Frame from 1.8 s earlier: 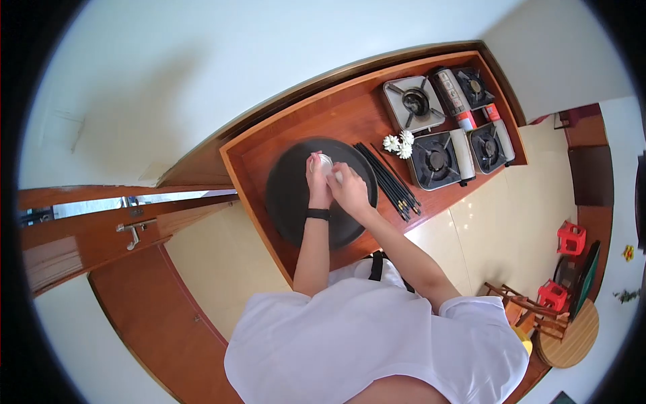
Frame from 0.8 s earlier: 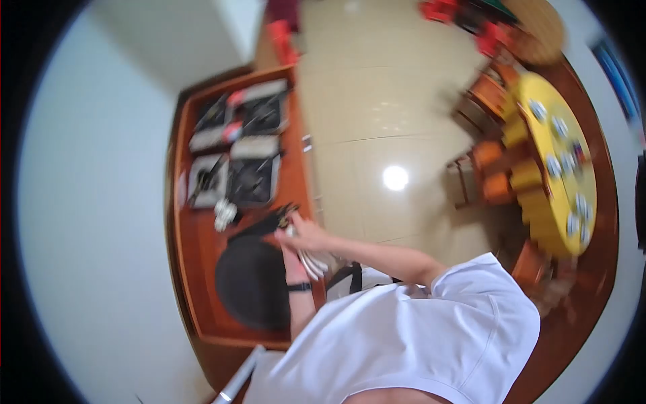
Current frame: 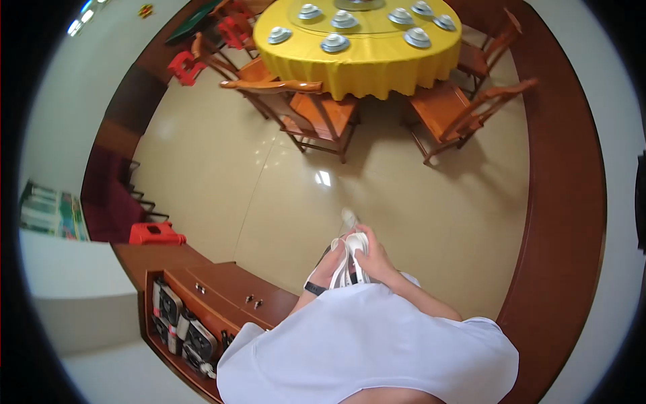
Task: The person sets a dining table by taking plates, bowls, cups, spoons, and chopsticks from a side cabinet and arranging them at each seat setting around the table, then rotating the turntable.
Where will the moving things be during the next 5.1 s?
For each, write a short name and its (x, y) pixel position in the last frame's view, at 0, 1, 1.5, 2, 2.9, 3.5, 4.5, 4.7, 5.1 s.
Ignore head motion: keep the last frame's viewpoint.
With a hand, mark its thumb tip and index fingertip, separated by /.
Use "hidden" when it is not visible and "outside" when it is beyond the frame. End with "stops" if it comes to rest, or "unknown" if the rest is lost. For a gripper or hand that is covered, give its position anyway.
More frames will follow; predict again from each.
stack of white ceramic spoons: (349, 257) (402, 51) (386, 34) (329, 13) hidden hidden hidden hidden hidden
white ceramic spoon: hidden (435, 45) (426, 31) (429, 40) stops
white ceramic spoon: hidden hidden hidden hidden hidden (319, 19) (320, 45) stops
left hand: (336, 239)/(352, 235) (405, 45)/(404, 47) (388, 30)/(388, 33) (332, 12)/(328, 12) (333, 15)/(329, 19) (322, 18)/(319, 18) (324, 41)/(320, 41) stops
right hand: (357, 249)/(358, 227) (434, 40)/(439, 39) (423, 31)/(424, 28) (422, 24)/(424, 24) (407, 14)/(404, 10) (409, 9)/(407, 7) (427, 5)/(425, 4) (427, 5)/(426, 3) (451, 13)/(451, 11)

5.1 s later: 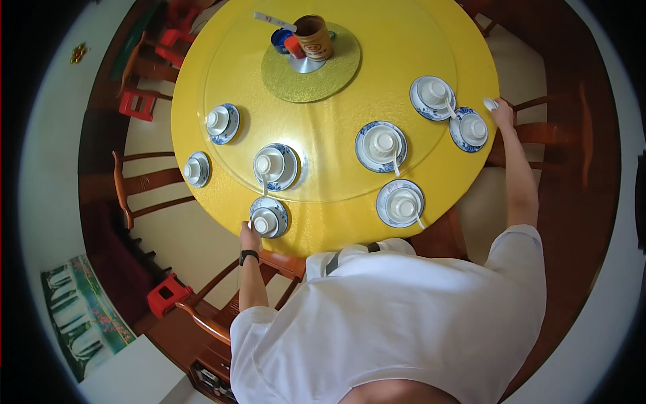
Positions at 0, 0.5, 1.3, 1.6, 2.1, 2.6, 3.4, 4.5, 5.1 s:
white ceramic spoon: (491, 104) (486, 129) (483, 149) stops
white ceramic spoon: (250, 224) (250, 224) (261, 240) stops
white ceramic spoon: hidden hidden (192, 242) (150, 217) (134, 196) (134, 195) (134, 211) hidden hidden
white ceramic spoon: hidden hidden (500, 129) (438, 119) (185, 116) (199, 123) (203, 134) stops
left hand: (253, 222)/(250, 225) (251, 219)/(251, 223) (205, 232)/(201, 230) (179, 202)/(177, 201) (184, 176)/(182, 174) (184, 176)/(184, 174) (192, 188)/(185, 180) (325, 348)/(326, 346) (347, 374)/(347, 372)
right hand: (492, 108)/(493, 99) (485, 132)/(482, 123) (499, 125)/(500, 120) (451, 103)/(453, 98) (200, 99)/(201, 95) (208, 109)/(208, 107) (216, 116)/(217, 111) (278, 323)/(277, 321) (294, 382)/(290, 379)

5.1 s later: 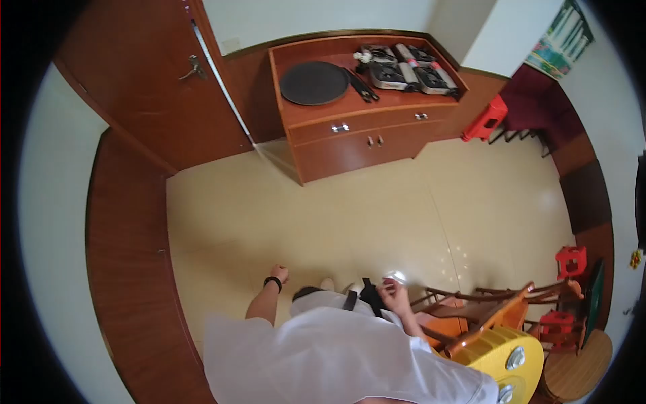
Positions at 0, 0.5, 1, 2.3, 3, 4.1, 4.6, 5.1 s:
bundle of black chopsticks: (360, 85) (360, 85) (354, 78) (342, 204) (383, 360) outside outside outside
left hand: (286, 270)/(287, 270) (282, 248)/(284, 249) (287, 196)/(290, 200) (323, 204)/(322, 203) (376, 356)/(371, 358) outside outside outside
right hand: (378, 289)/(383, 281) (366, 108)/(377, 97) (357, 93)/(363, 82) (355, 198)/(365, 199) (369, 338)/(370, 338) outside outside outside

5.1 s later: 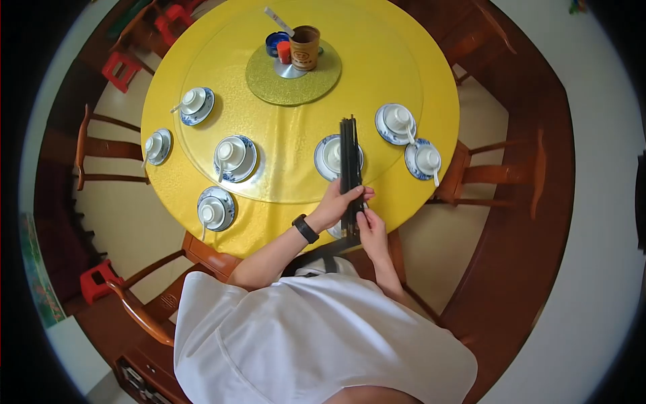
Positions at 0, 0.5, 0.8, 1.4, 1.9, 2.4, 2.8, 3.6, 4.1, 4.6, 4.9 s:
bundle of black chopsticks: (350, 177) (321, 160) (289, 178) (297, 189) (267, 248) (204, 264) (166, 187) (169, 158) (160, 171) (203, 128) (206, 124)
pair of black chopsticks: hidden (446, 122) (437, 139) hidden hidden hidden hidden hidden hidden hidden hidden
pair of black chopsticks: hidden hidden hidden hidden (271, 232) (248, 245) (240, 211) stops
pair of black chopsticks: hidden hidden hidden hidden hidden hidden hidden (167, 147) (167, 160) stops
left hand: (361, 186)/(362, 183) (331, 161)/(331, 159) (299, 182)/(299, 179) (308, 196)/(308, 192) (274, 253)/(277, 249) (207, 260)/(210, 260) (169, 197)/(168, 196) (166, 160)/(166, 158) (157, 180)/(157, 177) (199, 129)/(199, 129) (202, 128)/(202, 128)
right hand: (359, 214)/(356, 214) (459, 154)/(460, 154) (451, 150)/(449, 143) (415, 140)/(411, 140) (283, 276)/(284, 275) (256, 272)/(260, 275) (237, 232)/(242, 237) (262, 253)/(275, 249) (282, 270)/(288, 268) (303, 302)/(306, 303) (302, 318)/(305, 320)

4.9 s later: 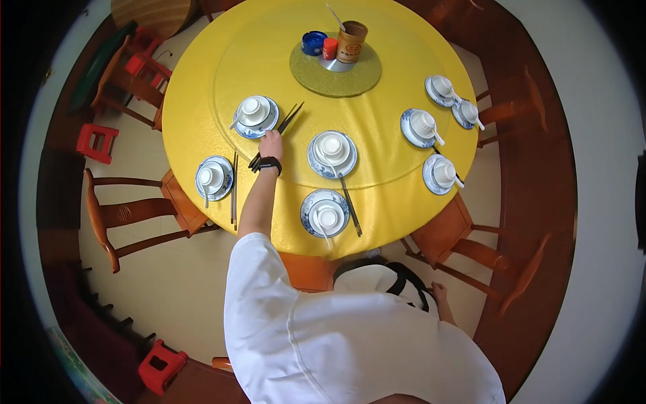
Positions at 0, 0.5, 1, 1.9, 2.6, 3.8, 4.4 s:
bundle of black chopsticks: (279, 131) (281, 129) (281, 124) (356, 194) (411, 191) hidden hidden
pair of black chopsticks: hidden hidden (287, 114) (279, 133) stops
pair of black chopsticks: hidden hidden hidden (393, 168) (355, 149) stops
left hand: (274, 137)/(274, 137) (276, 134)/(275, 136) (274, 131)/(273, 130) (369, 190)/(368, 189) (414, 187)/(404, 182) (451, 108)/(445, 104) (392, 174)/(373, 167)
right hand: (432, 281)/(431, 283) (437, 268)/(436, 270) (435, 269)/(435, 270) (390, 193)/(393, 200) (437, 203)/(432, 208) (462, 116)/(454, 109) (441, 76)/(438, 74)

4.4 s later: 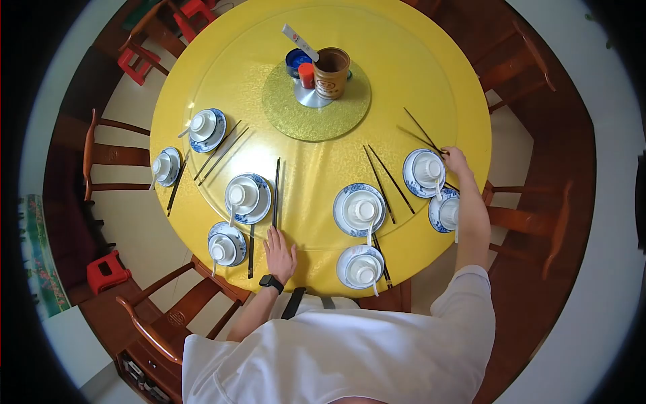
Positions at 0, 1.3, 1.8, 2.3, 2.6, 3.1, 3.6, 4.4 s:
pair of black chopsticks: (425, 134) (424, 154) stops
wooden chair: (394, 301) (382, 338) (385, 333) (394, 337) (405, 330) stops
left hand: (294, 246)/(277, 230) (370, 367)/(373, 362) outside/(413, 403) (443, 401)/(447, 395) (473, 386)/(477, 378) (507, 329)/(503, 322) (511, 272)/(507, 274) (538, 151)/(535, 154)
right hand: (444, 154)/(444, 149) outside outside/(378, 401) outside (428, 394)/(424, 393) (518, 311)/(516, 311) (532, 264)/(531, 262) (550, 112)/(550, 114)

